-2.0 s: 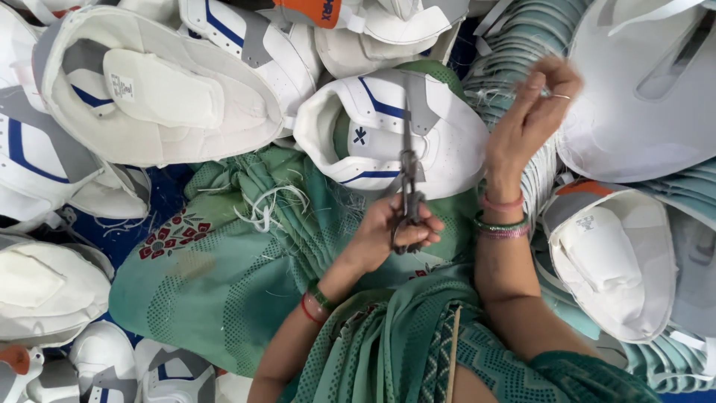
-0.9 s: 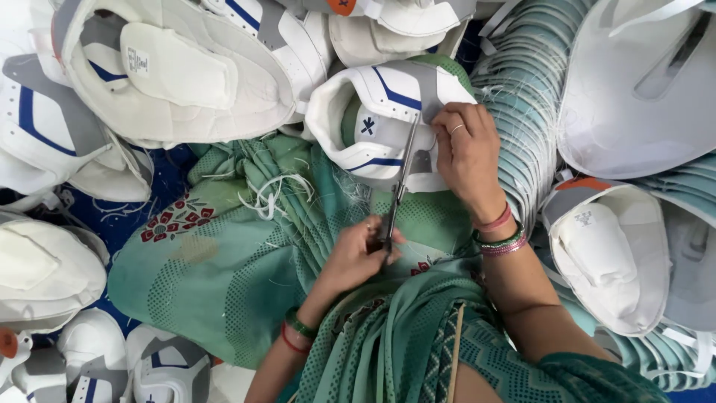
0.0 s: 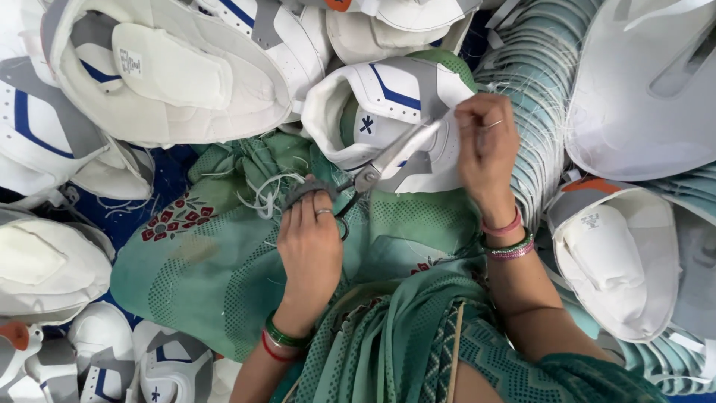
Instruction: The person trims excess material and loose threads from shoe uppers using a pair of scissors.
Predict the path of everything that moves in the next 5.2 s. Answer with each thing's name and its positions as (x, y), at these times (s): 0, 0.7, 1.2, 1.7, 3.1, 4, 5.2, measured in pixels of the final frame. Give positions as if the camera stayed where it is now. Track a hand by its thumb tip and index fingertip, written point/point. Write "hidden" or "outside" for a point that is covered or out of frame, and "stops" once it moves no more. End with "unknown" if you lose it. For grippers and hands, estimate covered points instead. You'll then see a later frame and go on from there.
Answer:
large metal scissors: (367, 177) (348, 168) (354, 153) (368, 116) (366, 161) (371, 176) (359, 157)
white shoe upper with grey and blue panels: (392, 125) (392, 125) (533, 124) (482, 100) (479, 92) (475, 89) (480, 95)
left hand: (326, 215)/(320, 189) (327, 217)/(316, 196) (407, 202)/(370, 164) (397, 162)/(382, 159) (320, 184)/(320, 165) (333, 217)/(333, 196) (320, 192)/(315, 163)
right hand: (462, 117)/(463, 112) (444, 138)/(436, 129) (488, 122)/(495, 109) (447, 138)/(448, 116) (452, 102)/(455, 106) (453, 101)/(454, 104) (444, 100)/(446, 100)

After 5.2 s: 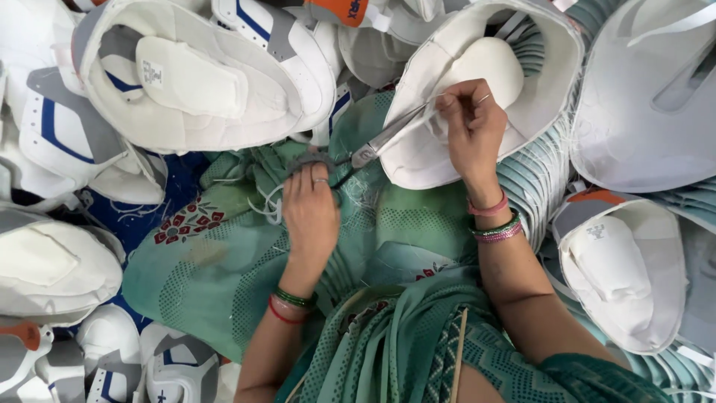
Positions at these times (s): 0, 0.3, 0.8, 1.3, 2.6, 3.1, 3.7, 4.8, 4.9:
large metal scissors: (365, 154) (361, 143) (359, 106) (348, 99) (355, 129) (351, 167) (382, 172) (365, 143) (365, 139)
white shoe upper with grey and blue panels: (483, 92) (483, 88) (482, 88) (475, 89) (463, 101) (450, 104) (437, 102) stops
left hand: (326, 189)/(322, 160) (317, 167)/(316, 151) (393, 150)/(375, 133) (382, 145)/(369, 134) (410, 167)/(392, 167) (413, 187)/(395, 180) (341, 206)/(339, 183) (398, 190)/(372, 172) (405, 178)/(381, 165)
right hand: (448, 97)/(450, 98) (445, 101)/(448, 101) (441, 242)/(421, 237) (442, 136)/(434, 129) (450, 167)/(471, 135) (477, 135)/(478, 130) (452, 150)/(458, 133) (458, 151)/(467, 132) (463, 147)/(466, 141)

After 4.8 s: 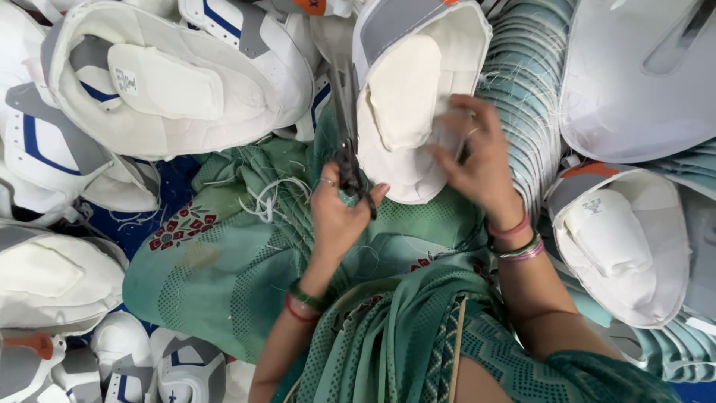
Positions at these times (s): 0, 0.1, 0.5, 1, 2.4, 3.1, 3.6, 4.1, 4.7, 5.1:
large metal scissors: (347, 140) (346, 136) (314, 144) (302, 182) (287, 173) (299, 173) (248, 191) (347, 135) (246, 196) (197, 170)
white shoe upper with grey and blue panels: (418, 98) (418, 95) (426, 113) (426, 114) (415, 33) (398, 45) (427, 42) (387, 62) (383, 70) (340, 177)
left hand: (383, 185)/(356, 169) (389, 173)/(364, 161) (378, 185)/(362, 177) (333, 202)/(320, 187) (243, 212)/(229, 192) (267, 218)/(255, 194) (282, 215)/(276, 201) (312, 171)/(297, 155) (294, 223)/(285, 211) (268, 209)/(272, 179)
right hand: (440, 143)/(447, 123) (445, 138)/(447, 132) (516, 113)/(492, 90) (517, 114)/(431, 99) (476, 132)/(419, 102) (466, 134)/(409, 105) (523, 54)/(430, 54) (473, 84)/(404, 89) (462, 101)/(426, 64) (388, 140)/(362, 96)

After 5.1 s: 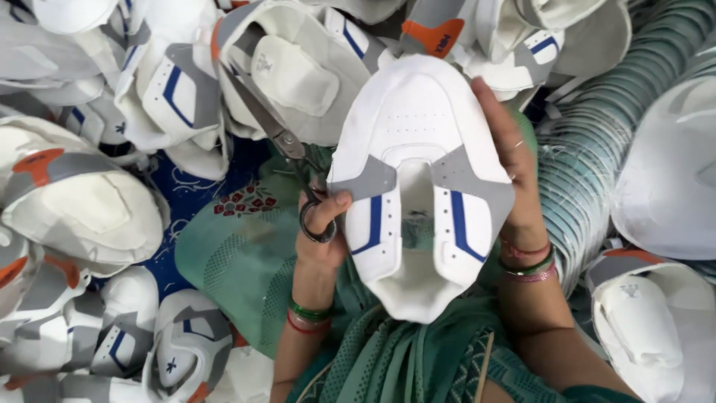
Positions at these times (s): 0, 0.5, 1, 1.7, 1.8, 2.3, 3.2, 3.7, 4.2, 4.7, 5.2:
large metal scissors: (289, 146) (276, 155) (268, 157) (264, 153) (262, 154) (30, 351) (257, 95) (355, 145) (452, 174) (412, 167) (427, 183)
white shoe upper with grey and blue panels: (420, 185) (410, 158) (398, 157) (389, 148) (385, 149) outside hidden hidden hidden hidden hidden
white shoe upper with grey and blue panels: (291, 74) (291, 74) (291, 74) (291, 74) (291, 74) (291, 74) (314, 53) outside (490, 158) (509, 136) (516, 141)
left hand: (340, 196)/(346, 172) (348, 196)/(338, 171) (344, 198)/(332, 177) (312, 177)/(313, 172) (307, 178)/(312, 172) outside (299, 106)/(285, 112) (379, 170)/(372, 156) (421, 199)/(411, 179) (402, 211)/(394, 183) (384, 200)/(389, 174)
right hand: (484, 161)/(467, 120) (478, 154)/(483, 110) (466, 149)/(469, 110) (467, 130)/(434, 117) (464, 131)/(440, 129) (411, 188)/(396, 173) (339, 141)/(314, 92) (656, 130)/(654, 123) (533, 170)/(537, 156) (544, 150)/(547, 141) (516, 168)/(520, 163)

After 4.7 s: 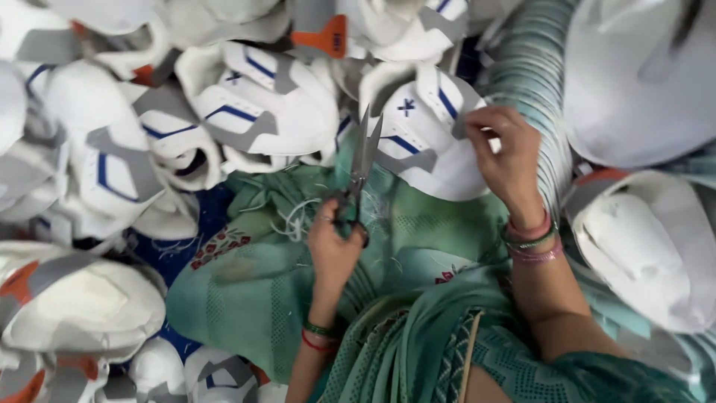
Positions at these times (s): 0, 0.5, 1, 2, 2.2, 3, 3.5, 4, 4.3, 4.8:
large metal scissors: (357, 181) (377, 191) (378, 182) (384, 171) (354, 158) (345, 169) (351, 156) (358, 181) (365, 180) (370, 186)
white shoe upper with grey and blue panels: (425, 131) (435, 132) (439, 130) (439, 130) (439, 130) (474, 114) (448, 121) stops
left hand: (361, 226)/(344, 202) (341, 221)/(337, 196) (344, 215)/(341, 193) (350, 198)/(348, 181) (345, 197)/(336, 182) (401, 190)/(382, 181) (386, 194)/(365, 172) (321, 203)/(319, 177) (324, 203)/(324, 183) (329, 210)/(329, 187)
right hand: (468, 130)/(467, 122) (451, 153)/(453, 148) (509, 127)/(524, 111) (524, 124)/(539, 115) (517, 113)/(556, 87) (532, 137)/(513, 111) (418, 167)/(410, 146) (433, 139)/(434, 139) (444, 133)/(445, 133) (447, 128)/(450, 130)

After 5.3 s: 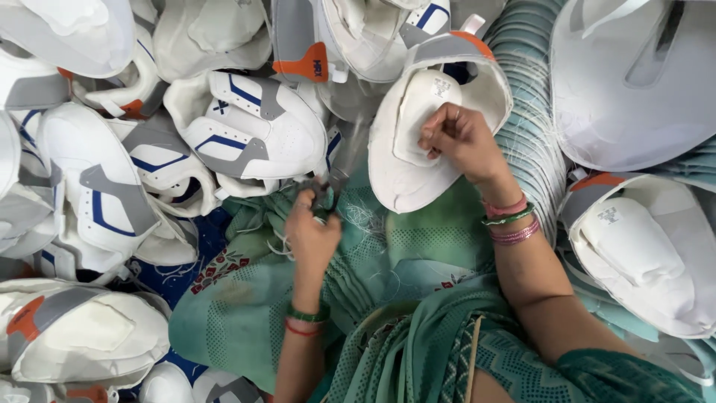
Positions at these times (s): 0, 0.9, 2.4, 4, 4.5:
large metal scissors: (337, 179) (275, 191) (301, 213) (123, 253) (179, 203)
white shoe upper with grey and blue panels: (439, 119) (383, 119) (381, 135) hidden hidden
left hand: (335, 207)/(322, 187) (349, 199)/(330, 196) (289, 250)/(278, 229) (179, 208)/(146, 207) (218, 185)/(194, 186)
right hand: (424, 136)/(426, 137) (463, 118)/(404, 106) (469, 128)/(405, 124) unknown

